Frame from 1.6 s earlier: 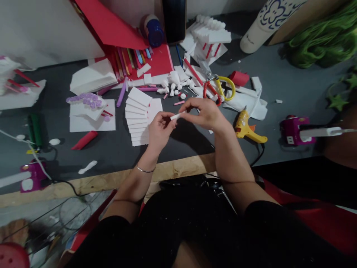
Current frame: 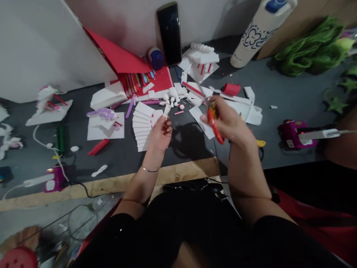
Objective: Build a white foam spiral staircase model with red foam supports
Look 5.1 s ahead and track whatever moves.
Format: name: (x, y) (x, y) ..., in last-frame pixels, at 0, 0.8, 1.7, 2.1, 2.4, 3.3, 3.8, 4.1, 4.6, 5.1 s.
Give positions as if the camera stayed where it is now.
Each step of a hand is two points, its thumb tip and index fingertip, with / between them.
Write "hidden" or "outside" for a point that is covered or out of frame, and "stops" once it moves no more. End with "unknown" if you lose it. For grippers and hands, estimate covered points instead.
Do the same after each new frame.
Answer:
scissors with red and yellow handles: (211, 113) (189, 135) (191, 136) (189, 136) (194, 134) (209, 123) stops
small white foam piece: (167, 111) (176, 118) (181, 124) (179, 125) (178, 125) (178, 123) (179, 123) (179, 124) stops
left hand: (164, 117)/(163, 119) (172, 122)/(169, 127) (179, 127)/(174, 130) (178, 127)/(175, 128) (180, 124)/(176, 126) (179, 122)/(173, 124) (183, 126)/(177, 121) (180, 127)/(181, 123) (181, 125)/(174, 124) (181, 127)/(178, 126)
right hand: (197, 116)/(202, 104) (181, 143)/(186, 135) (182, 143)/(187, 136) (181, 141)/(187, 138) (184, 137)/(191, 132) (182, 125)/(178, 118) (178, 123)/(179, 123) (178, 123)/(179, 123) (177, 126)/(177, 124) (179, 126)/(179, 128)

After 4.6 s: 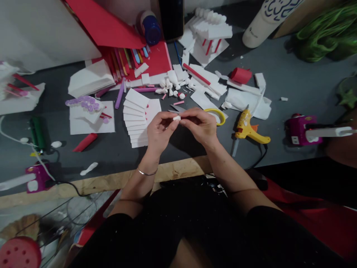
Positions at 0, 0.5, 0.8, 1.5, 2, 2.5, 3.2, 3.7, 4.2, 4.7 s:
small white foam piece: (177, 118) (177, 121) (177, 121) (177, 120) (178, 116) (174, 116) (192, 131) (189, 133) (184, 134) (186, 131)
left hand: (182, 120)/(175, 118) (184, 124)/(179, 121) (183, 124)/(179, 121) (182, 120)/(175, 120) (182, 118)/(174, 118) (177, 113)/(170, 116) (192, 132)/(192, 131) (192, 139)/(195, 129) (189, 137)/(185, 133) (188, 137)/(183, 137)
right hand: (179, 121)/(177, 119) (181, 122)/(180, 123) (181, 122)/(180, 123) (179, 122)/(179, 123) (179, 118)/(177, 119) (237, 121)/(247, 109) (197, 131)/(190, 129) (192, 133)/(188, 135) (189, 139)/(184, 132) (192, 129)/(190, 131)

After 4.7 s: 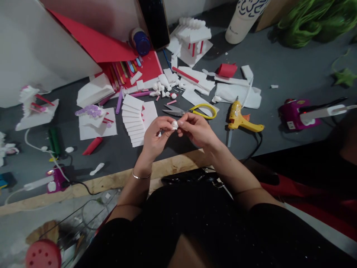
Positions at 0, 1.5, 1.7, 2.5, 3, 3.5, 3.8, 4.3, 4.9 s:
yellow hot glue gun: (238, 118) (236, 94) (196, 102) (185, 113) (181, 115) (183, 113) (188, 105) (192, 97) (186, 94)
small white foam piece: (175, 125) (160, 108) (160, 105) (160, 104) (162, 103) (162, 103) (162, 103) (165, 105) (170, 109)
left hand: (176, 130)/(173, 131) (161, 107)/(158, 106) (159, 106)/(157, 105) (160, 105)/(158, 101) (163, 105)/(161, 103) (163, 105)/(160, 103) (162, 104)/(159, 104) (165, 105)/(163, 104) (171, 110)/(170, 105)
right hand: (177, 122)/(180, 126) (235, 111)/(230, 102) (215, 95)/(193, 106) (177, 123)/(183, 123) (175, 124)/(183, 124) (174, 124)/(188, 123) (181, 115)/(191, 114) (199, 110)/(198, 97) (171, 107)/(173, 109)

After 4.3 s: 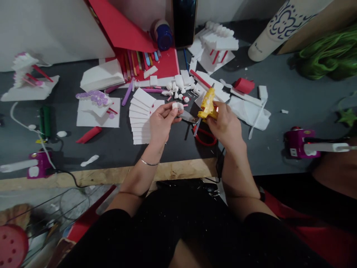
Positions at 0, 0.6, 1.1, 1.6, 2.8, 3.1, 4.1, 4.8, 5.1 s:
small white foam piece: (177, 106) (183, 112) (184, 112) (186, 112) (186, 112) (185, 113) (190, 123) (191, 130) (184, 117)
left hand: (178, 107)/(175, 105) (185, 114)/(184, 108) (184, 115)/(184, 108) (185, 116)/(187, 110) (190, 115)/(185, 117) (184, 111)/(181, 117) (191, 123)/(184, 123) (195, 133)/(185, 129) (188, 120)/(176, 119)
right hand: (210, 119)/(211, 106) (186, 111)/(186, 113) (185, 113)/(189, 117) (186, 116)/(189, 119) (185, 110)/(186, 114) (184, 114)/(184, 116) (186, 127)/(187, 124) (187, 134)/(188, 128) (206, 112)/(204, 107)

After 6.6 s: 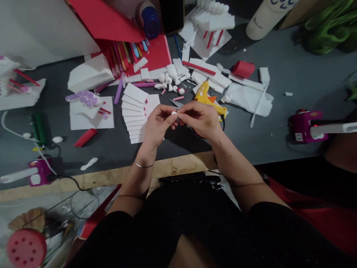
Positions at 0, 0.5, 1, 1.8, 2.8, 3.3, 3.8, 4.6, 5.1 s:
yellow hot glue gun: (205, 96) (205, 96) (205, 96) (201, 98) (211, 87) (196, 98) (209, 85) (225, 89) (197, 136)
small white foam piece: (174, 114) (176, 113) (177, 118) (160, 116) (165, 119) (167, 124) (173, 120) (163, 121) (157, 122)
left hand: (179, 115)/(172, 114) (183, 118)/(175, 111) (181, 122)/(182, 114) (164, 117)/(158, 116) (170, 117)/(164, 117) (171, 128)/(167, 122) (176, 124)/(172, 119) (168, 122)/(163, 118) (157, 124)/(155, 120)
right hand: (176, 117)/(178, 115) (179, 112)/(179, 114) (180, 115)/(180, 117) (202, 104)/(205, 96) (210, 100)/(214, 82) (201, 109)/(198, 94) (202, 100)/(206, 80) (217, 97)/(203, 96) (184, 139)/(186, 141)

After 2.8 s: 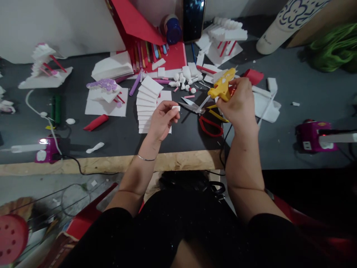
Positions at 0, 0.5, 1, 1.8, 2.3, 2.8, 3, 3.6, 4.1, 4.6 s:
yellow hot glue gun: (222, 86) (206, 95) (221, 82) (239, 77) (209, 118) (202, 123) stops
small white foam piece: (176, 109) (178, 111) (184, 109) (175, 109) (170, 107) stops
left hand: (181, 108)/(175, 108) (182, 112)/(178, 111) (187, 111)/(183, 109) (180, 108)/(174, 107) (170, 107)/(167, 108) (172, 108)/(169, 108) (173, 105)/(169, 108) (172, 107)/(169, 110) (172, 105)/(169, 110) (170, 103)/(167, 111)
right hand: (220, 100)/(225, 83) (209, 108)/(208, 94) (213, 97)/(218, 79) (230, 86)/(216, 89) (193, 125)/(194, 132) (188, 129)/(196, 135) (186, 131)/(196, 135) (186, 130)/(197, 132) (186, 130)/(197, 133) (189, 129)/(199, 133)

